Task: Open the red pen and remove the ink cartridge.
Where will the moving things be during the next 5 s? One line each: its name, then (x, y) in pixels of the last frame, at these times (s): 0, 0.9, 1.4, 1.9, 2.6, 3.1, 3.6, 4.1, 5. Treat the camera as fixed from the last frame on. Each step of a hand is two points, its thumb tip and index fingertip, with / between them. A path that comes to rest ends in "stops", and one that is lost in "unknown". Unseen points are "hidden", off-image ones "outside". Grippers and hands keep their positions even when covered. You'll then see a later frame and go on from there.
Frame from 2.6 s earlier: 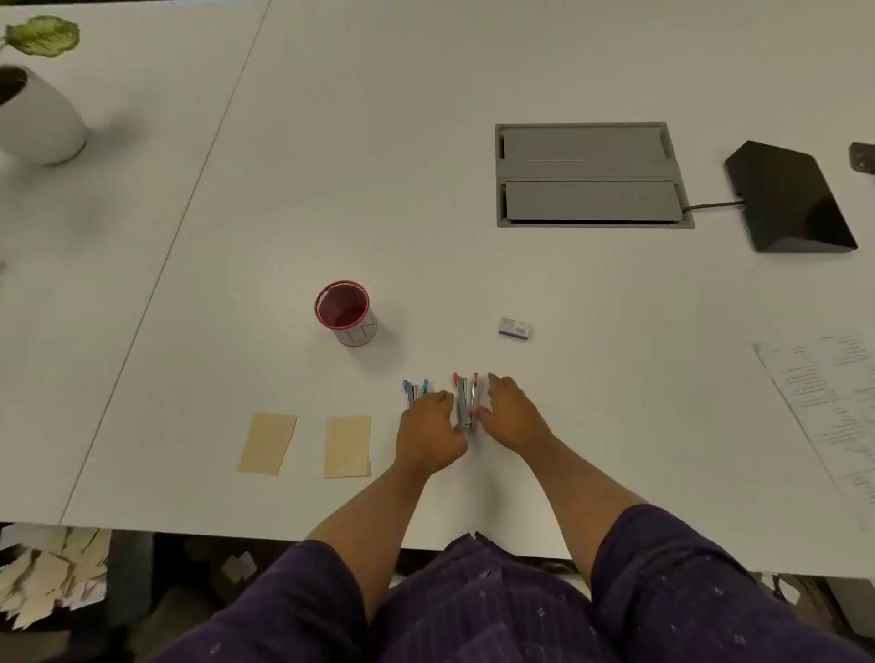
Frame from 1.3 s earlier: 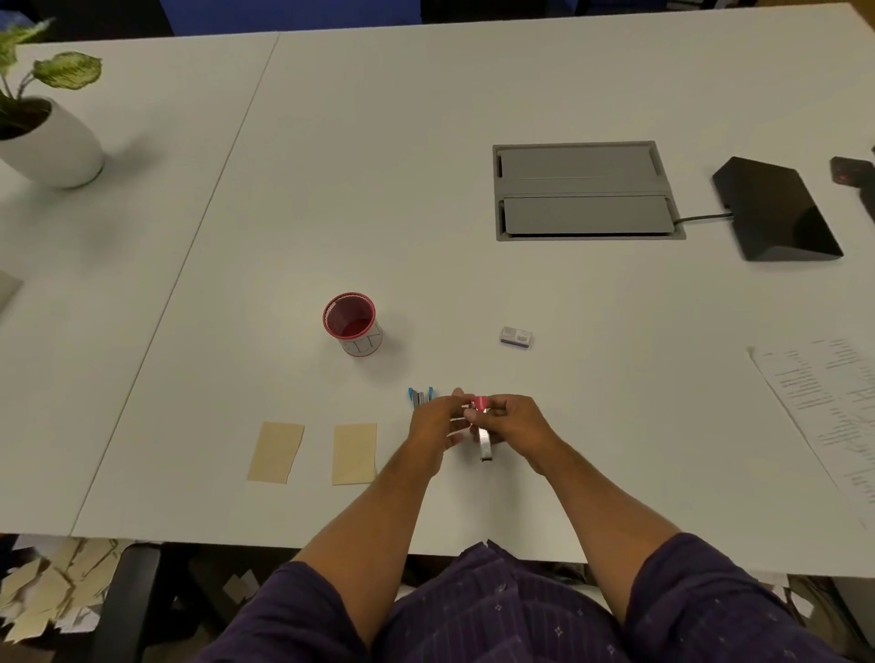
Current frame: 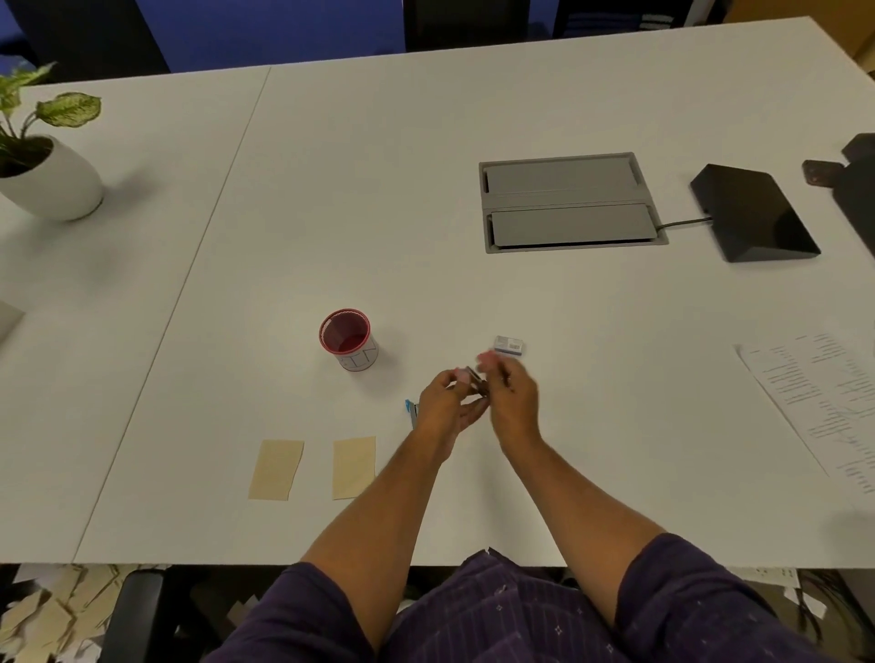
metal stapler with red tips: (477, 379) (458, 399) (508, 410) (495, 395) (503, 392) (491, 380) (487, 377) (494, 403) (496, 404)
left hand: (464, 376)/(474, 377) (448, 371)/(467, 373) (510, 403)/(507, 379) (498, 397)/(513, 382) (506, 388)/(489, 391) (479, 380)/(480, 383) (476, 384)/(483, 389) (484, 414)/(485, 401) (469, 404)/(472, 402)
right hand: (489, 357)/(482, 357) (496, 406)/(484, 407) (511, 386)/(495, 397) (514, 383)/(504, 387) (513, 387)/(505, 385) (506, 353)/(505, 352) (506, 355)/(503, 348) (529, 420)/(525, 406) (538, 397)/(537, 403)

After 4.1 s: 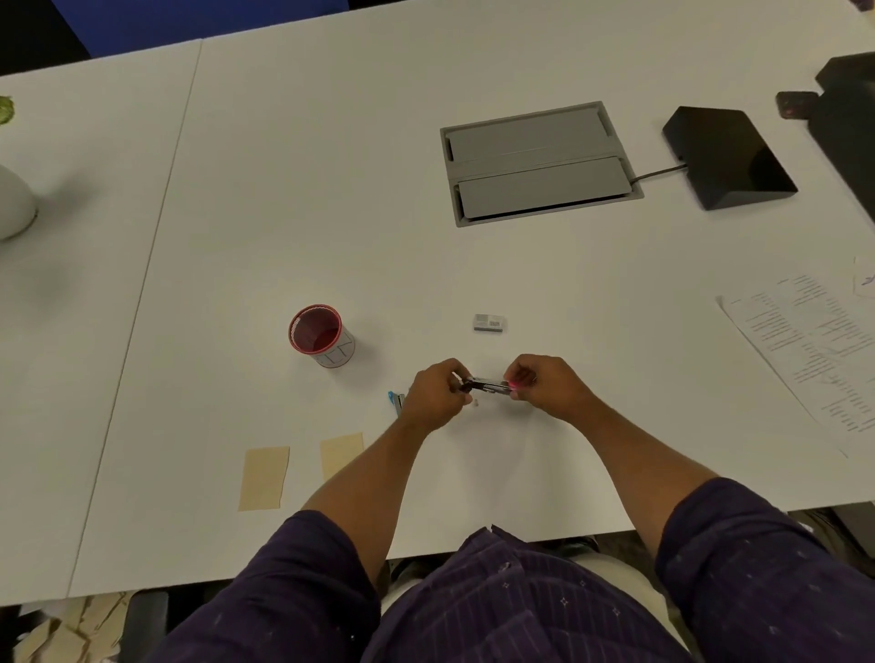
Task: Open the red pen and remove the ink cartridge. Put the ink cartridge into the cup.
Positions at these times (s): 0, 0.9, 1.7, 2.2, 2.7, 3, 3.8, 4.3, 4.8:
left hand: (468, 399)/(469, 385) (453, 389)/(456, 387) (452, 384)/(457, 377) (467, 418)/(468, 420) (482, 432)/(477, 416) (481, 435)/(489, 432) (472, 434)/(485, 428) (468, 418)/(473, 413) (436, 357)/(438, 356)
right hand: (515, 399)/(509, 386) (522, 373)/(522, 379) (529, 378)/(529, 382) (517, 397)/(512, 397) (490, 425)/(485, 408) (500, 424)/(496, 426) (495, 428)/(499, 434) (473, 415)/(475, 416) (441, 360)/(440, 354)

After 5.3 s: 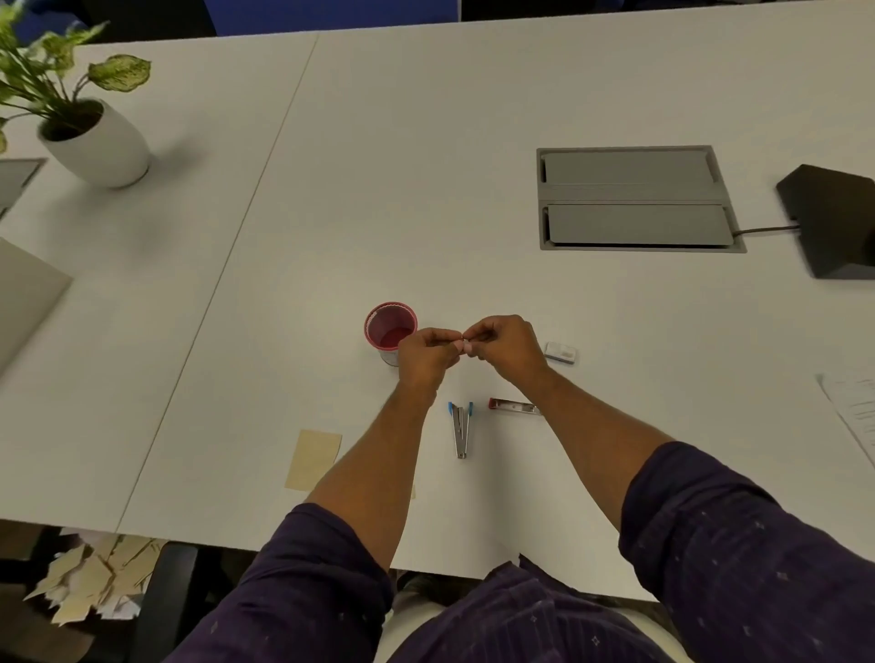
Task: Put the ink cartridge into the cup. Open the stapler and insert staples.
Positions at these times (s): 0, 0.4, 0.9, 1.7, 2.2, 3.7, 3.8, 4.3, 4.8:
small white staple box: (561, 353) (561, 353) (561, 353) (561, 353) (561, 353) (544, 362) (539, 362) (532, 364) (527, 364)
small strip of staples: (463, 342) (416, 332) hidden hidden hidden hidden hidden hidden hidden
left hand: (461, 347)/(457, 339) (408, 333)/(406, 326) (389, 357)/(386, 343) (397, 350)/(397, 339) (452, 342)/(455, 333) (536, 371)/(543, 349) (524, 373)/(533, 355) (515, 374)/(523, 356) (516, 370)/(522, 353)
right hand: (465, 350)/(468, 341) (418, 335)/(422, 334) (407, 331)/(400, 326) (418, 331)/(411, 322) (464, 342)/(463, 344) (555, 370)/(543, 358) (558, 372)/(544, 355) (547, 373)/(539, 355) (559, 377)/(548, 366)

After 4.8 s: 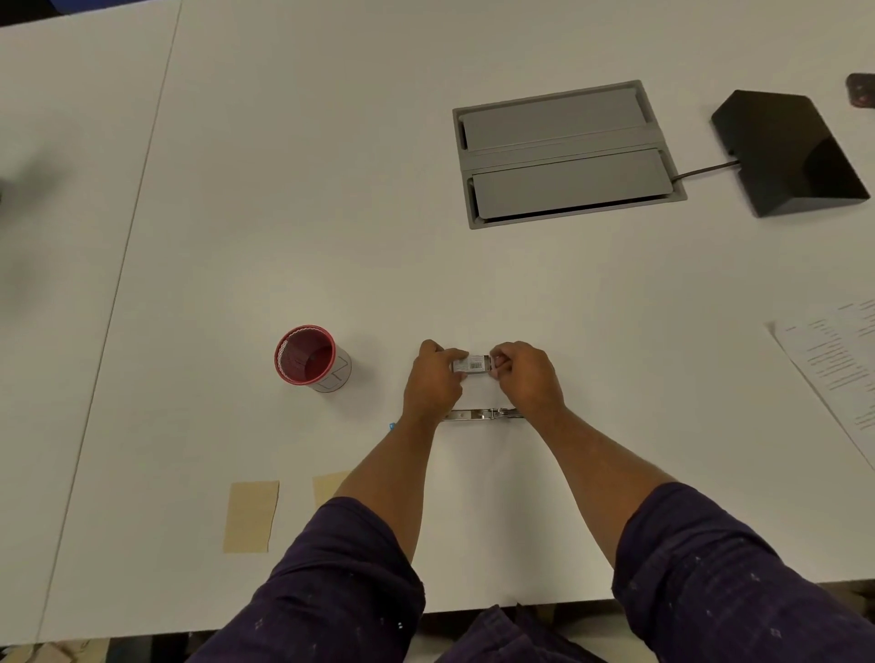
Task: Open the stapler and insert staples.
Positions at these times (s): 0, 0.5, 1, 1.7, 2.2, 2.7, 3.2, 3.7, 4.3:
right hand: (505, 373)/(492, 363) (505, 369)/(488, 364) (494, 361)/(494, 364) (497, 365)/(492, 366) (496, 364)/(496, 366) (504, 364)/(498, 365) (492, 362)/(497, 366) (510, 358)/(515, 365) (505, 368)/(499, 359)

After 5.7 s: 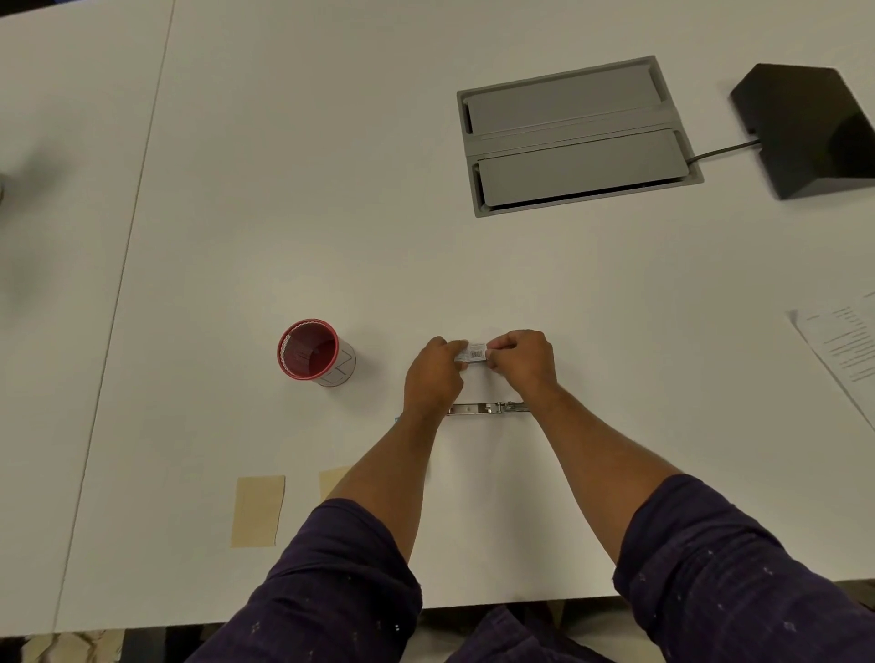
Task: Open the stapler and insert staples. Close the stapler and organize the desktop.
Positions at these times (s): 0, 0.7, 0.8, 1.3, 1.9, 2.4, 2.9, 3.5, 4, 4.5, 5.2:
metal stapler with red tips: (491, 407) (491, 407) (491, 407) (500, 407) (507, 403) (503, 408) (496, 402) (486, 399) (493, 391) stops
small strip of staples: hidden hidden hidden (532, 351) (528, 361) (524, 369) (511, 389) (496, 392) (501, 391) hidden hidden
left hand: (458, 361)/(464, 340) (461, 343)/(465, 341) (460, 346)/(464, 341) (466, 404)/(476, 378) (491, 413)/(492, 404) (472, 420)/(489, 406) (461, 420)/(490, 389) (462, 412)/(473, 395) (466, 409)/(480, 387) (470, 406)/(483, 388) (471, 405)/(486, 380)
right hand: (491, 359)/(489, 352) (502, 346)/(496, 335) (503, 346)/(496, 336) (559, 361)/(552, 352) (542, 367)/(530, 350) (535, 377)/(524, 363) (510, 381)/(512, 375) (497, 392)/(502, 383) (507, 395)/(509, 384) stops

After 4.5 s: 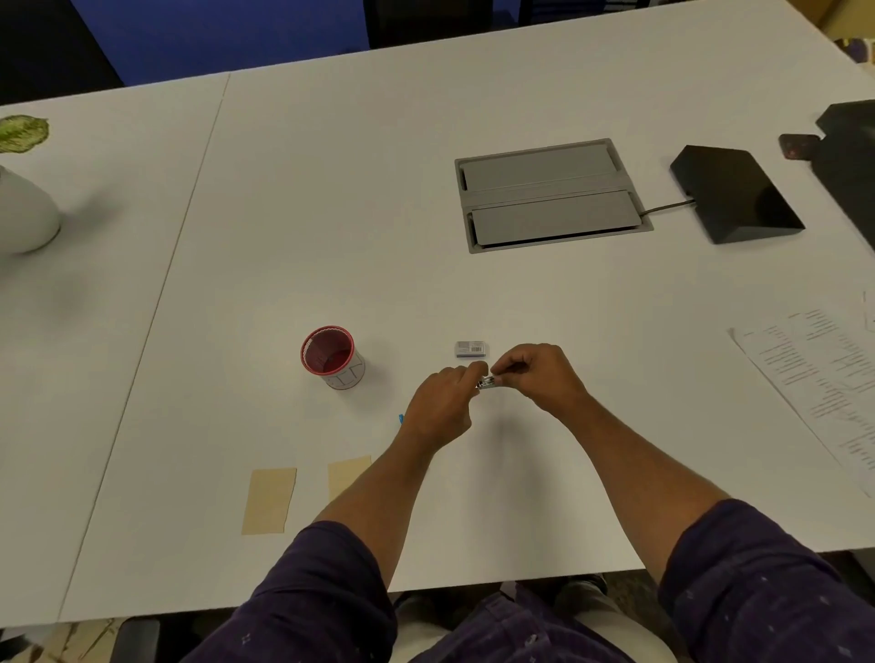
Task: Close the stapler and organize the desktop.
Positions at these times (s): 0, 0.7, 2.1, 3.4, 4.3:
left hand: (466, 396)/(477, 378) (467, 395)/(479, 372) (467, 394)/(479, 376) (460, 394)/(472, 365) (447, 398)/(483, 376)
right hand: (498, 383)/(495, 373) (496, 383)/(493, 374) (506, 387)/(505, 373) (510, 386)/(516, 370) (515, 390)/(511, 370)

